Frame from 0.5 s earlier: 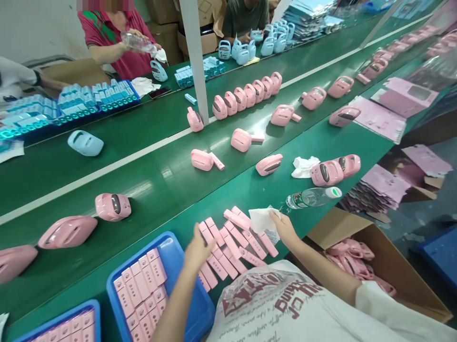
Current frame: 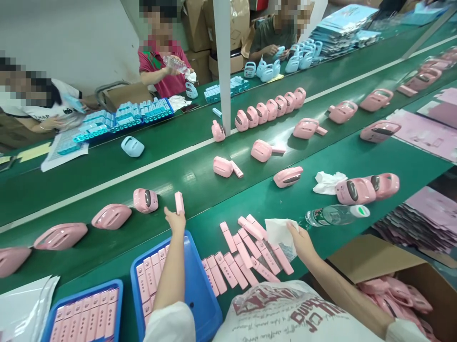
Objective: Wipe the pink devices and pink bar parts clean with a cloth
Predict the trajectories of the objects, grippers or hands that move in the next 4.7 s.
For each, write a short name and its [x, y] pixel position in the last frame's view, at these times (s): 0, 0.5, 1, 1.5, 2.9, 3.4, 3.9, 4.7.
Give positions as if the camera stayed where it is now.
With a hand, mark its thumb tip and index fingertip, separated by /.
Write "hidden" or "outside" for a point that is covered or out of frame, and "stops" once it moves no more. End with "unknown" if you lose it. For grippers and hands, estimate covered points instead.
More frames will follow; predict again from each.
white wiping cloth: [281, 236] [278, 237] [269, 239] [248, 245] [277, 281] [274, 318] [292, 237] [265, 254]
pink speaker with handle: [112, 218] [114, 216] [131, 242] [252, 291] [269, 292] [276, 270] [339, 333] [274, 298]
pink bar part: [197, 213] [177, 192] stops
right hand: [284, 223]/[280, 227] [281, 226]/[279, 230] [270, 227]/[267, 228] [263, 279]/[238, 256] outside/[269, 317] outside [287, 250]/[272, 244] [273, 285]/[248, 276]

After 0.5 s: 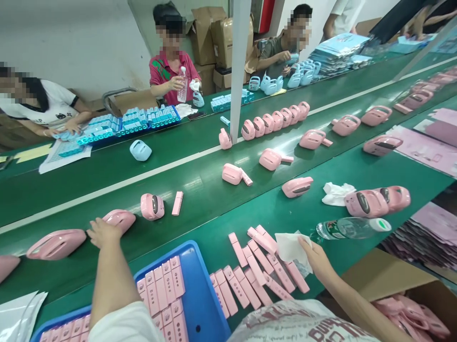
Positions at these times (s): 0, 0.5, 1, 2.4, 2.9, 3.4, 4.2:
white wiping cloth: [293, 250] [283, 252] [278, 260] [315, 302] outside [324, 252] [296, 270]
pink speaker with handle: [118, 222] [137, 252] [290, 309] [306, 312] [308, 286] outside [309, 319]
left hand: [123, 221]/[100, 215] [125, 250]/[125, 243] [249, 275]/[227, 255] [280, 300]/[293, 285] [290, 295]/[299, 303] [302, 296]/[313, 276] [300, 297]/[273, 267]
right hand: [296, 238]/[292, 242] [284, 238]/[281, 240] [298, 300]/[267, 272] outside outside [324, 267]/[302, 259] [308, 307]/[281, 295]

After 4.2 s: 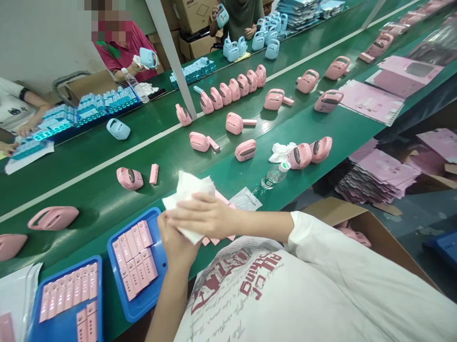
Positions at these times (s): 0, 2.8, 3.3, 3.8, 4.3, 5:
white wiping cloth: [189, 201] hidden [196, 199] [192, 186] [213, 206] [211, 200]
pink speaker with handle: [183, 224] hidden hidden [198, 210] [188, 205] [183, 208]

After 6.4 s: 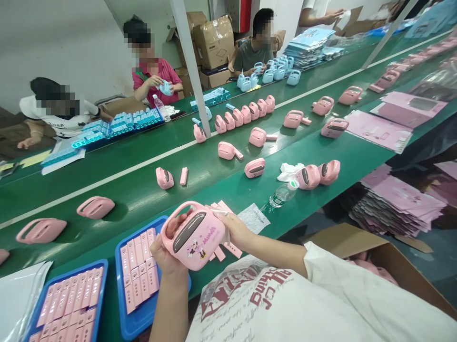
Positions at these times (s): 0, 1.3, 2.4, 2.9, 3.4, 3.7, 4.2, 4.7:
white wiping cloth: [223, 226] hidden [196, 220] [196, 219] [213, 228] [219, 218] [186, 215] [299, 163]
pink speaker with handle: [194, 236] hidden [131, 193] stops
pink speaker with handle: [96, 207] [96, 207] [98, 215] [131, 231] [183, 223] [189, 222] [187, 243] [197, 220]
pink bar part: hidden [225, 214] [153, 184] stops
right hand: [216, 213]/[202, 210] [230, 220]/[232, 218] [188, 213]/[190, 214] [194, 209]/[192, 211] [202, 215]/[190, 210] [211, 218]/[199, 201] [202, 244]/[181, 233] [293, 176]/[288, 170]

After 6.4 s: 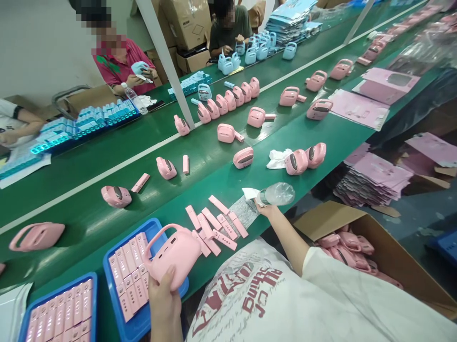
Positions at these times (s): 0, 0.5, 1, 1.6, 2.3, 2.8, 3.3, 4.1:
white wiping cloth: hidden hidden [284, 165] [261, 166] [171, 231] [193, 211] [182, 219] [242, 179]
pink speaker with handle: [174, 256] [179, 256] [176, 256] [181, 247] [193, 267] [182, 243] [185, 242] [190, 240]
left hand: [173, 259]/[159, 249] [178, 259]/[164, 250] [180, 260]/[161, 248] [191, 258]/[162, 235] [203, 249]/[167, 224] [194, 250]/[165, 222] unknown

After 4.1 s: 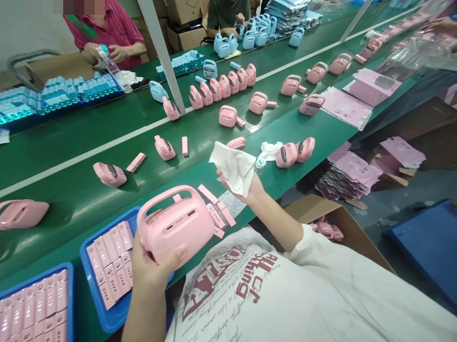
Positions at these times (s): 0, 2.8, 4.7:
white wiping cloth: [233, 167] [272, 159] [199, 199]
pink speaker with handle: [176, 227] [195, 234] [185, 230]
clear plastic bottle: [259, 164] [249, 178] [259, 167]
left hand: [185, 241]/[161, 211] [197, 244]/[180, 218] [196, 240]/[169, 208]
right hand: [238, 155]/[223, 159] [272, 155]/[272, 155] [202, 207]/[192, 204]

